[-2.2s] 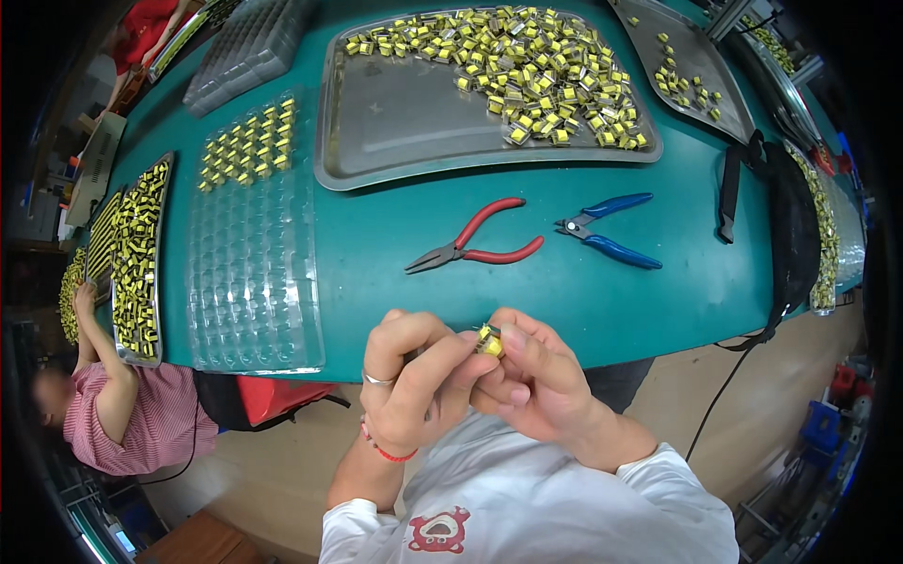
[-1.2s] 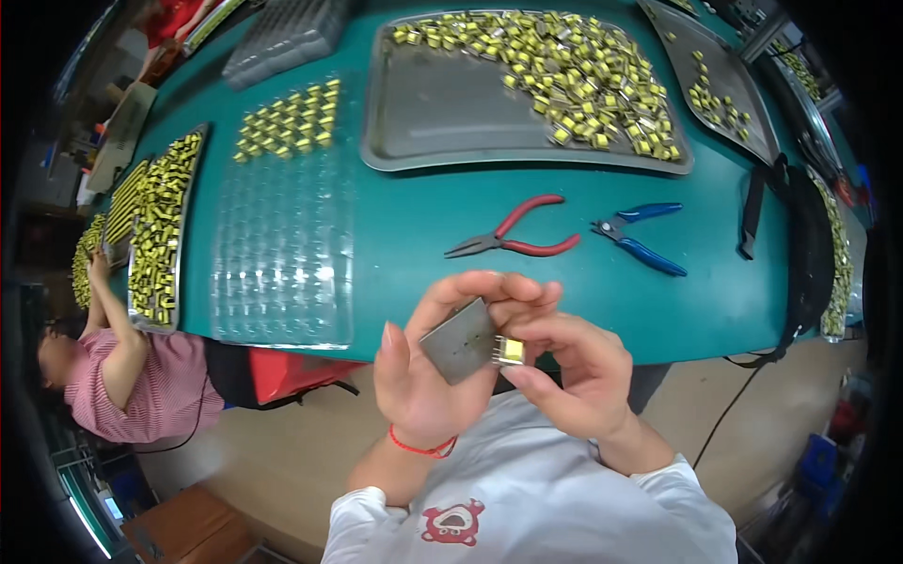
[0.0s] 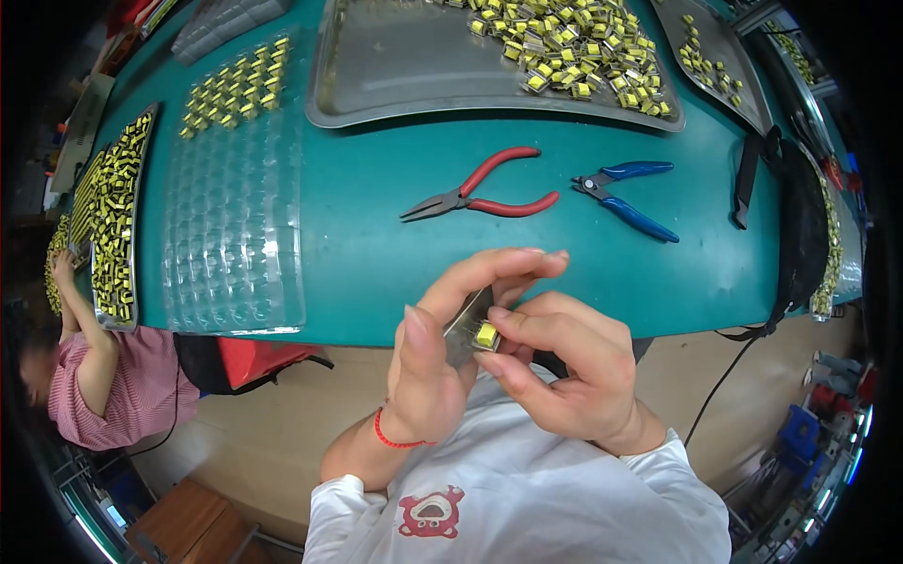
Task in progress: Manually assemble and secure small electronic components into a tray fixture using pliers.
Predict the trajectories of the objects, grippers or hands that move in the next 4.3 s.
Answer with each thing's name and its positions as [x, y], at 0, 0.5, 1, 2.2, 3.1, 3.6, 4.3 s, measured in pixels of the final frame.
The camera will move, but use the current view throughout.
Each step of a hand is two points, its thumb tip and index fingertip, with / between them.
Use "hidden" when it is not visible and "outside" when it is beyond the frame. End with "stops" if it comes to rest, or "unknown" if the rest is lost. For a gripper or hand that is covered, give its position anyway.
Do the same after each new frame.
small yellow transformer: [485, 336] [491, 336] [493, 334] [490, 296] [493, 306] [495, 312] hidden
square metal plate: [467, 326] [474, 322] [482, 312] [484, 302] [480, 280] [488, 304] hidden
left hand: [377, 308]/[533, 252] [396, 316]/[536, 254] [420, 316]/[539, 257] [448, 227]/[541, 221] [512, 251]/[505, 191] [538, 299]/[525, 232] [606, 343]/[580, 177]
right hand: [491, 356]/[500, 319] [498, 353]/[507, 320] [496, 350]/[506, 317] [523, 308]/[517, 283] [581, 303]/[582, 235] [528, 338]/[525, 288] [523, 313]/[517, 264]

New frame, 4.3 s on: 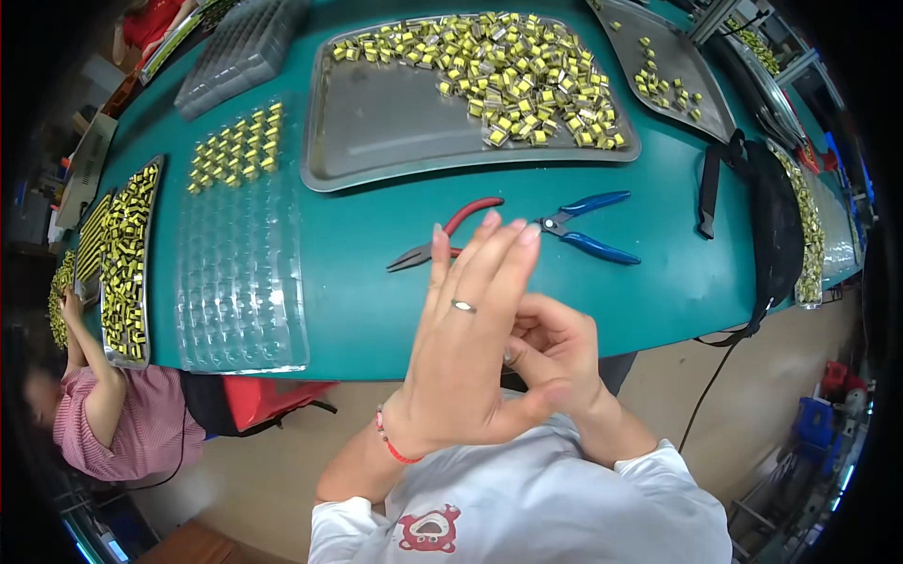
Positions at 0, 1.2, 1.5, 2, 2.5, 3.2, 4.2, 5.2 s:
square metal plate: hidden [515, 340] [518, 339] [518, 327] [518, 313] [518, 317] hidden hidden
left hand: [564, 365]/[524, 228] [498, 322]/[510, 265] [491, 320]/[503, 260] [532, 336]/[545, 263] [517, 359]/[548, 287] [520, 360]/[550, 288] [519, 353]/[525, 321] [508, 341]/[517, 308]
right hand: [497, 346]/[488, 305] [534, 351]/[520, 316] [537, 352]/[523, 313] [530, 341]/[541, 305] [528, 353]/[539, 321] [533, 356]/[530, 316] [508, 394]/[516, 385] [520, 338]/[516, 342]

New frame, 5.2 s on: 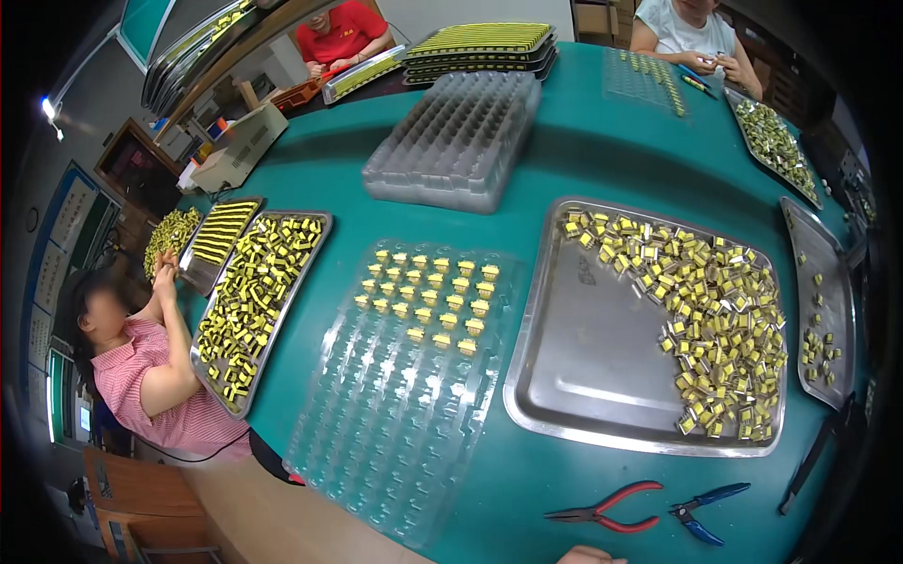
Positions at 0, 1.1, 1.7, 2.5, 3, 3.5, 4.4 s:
left hand: outside outside outside outside/[635, 563] outside outside outside
right hand: outside outside outside outside/[623, 550] outside/[620, 543] outside outside

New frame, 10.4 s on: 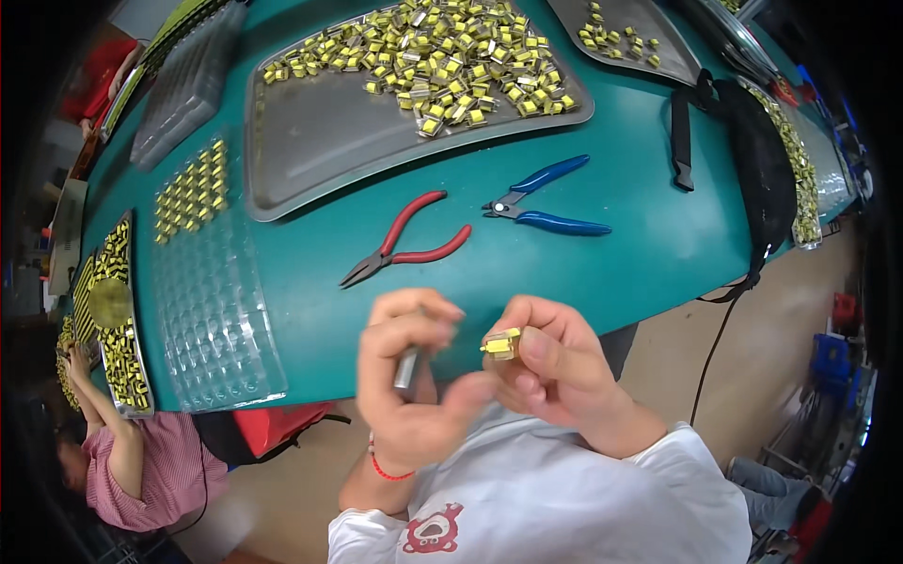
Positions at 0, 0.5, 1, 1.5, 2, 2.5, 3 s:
small yellow transformer: [501, 344] [495, 363] [139, 244] [185, 223] [176, 230] stops
square metal plate: [408, 369] [448, 396] hidden hidden hidden hidden hidden
small yellow transformer: hidden hidden hidden hidden hidden [353, 106] [366, 88]
left hand: [441, 382]/[425, 319] [477, 381]/[463, 342] [148, 249]/[139, 241] [186, 236]/[180, 222] [338, 93]/[334, 78] [359, 115]/[339, 109] [356, 97]/[351, 70]
right hand: [532, 332]/[499, 344] [502, 360]/[501, 358] [491, 306]/[533, 320] [482, 318]/[521, 335] [484, 328]/[504, 331] [482, 340]/[451, 327] [476, 331]/[467, 325]

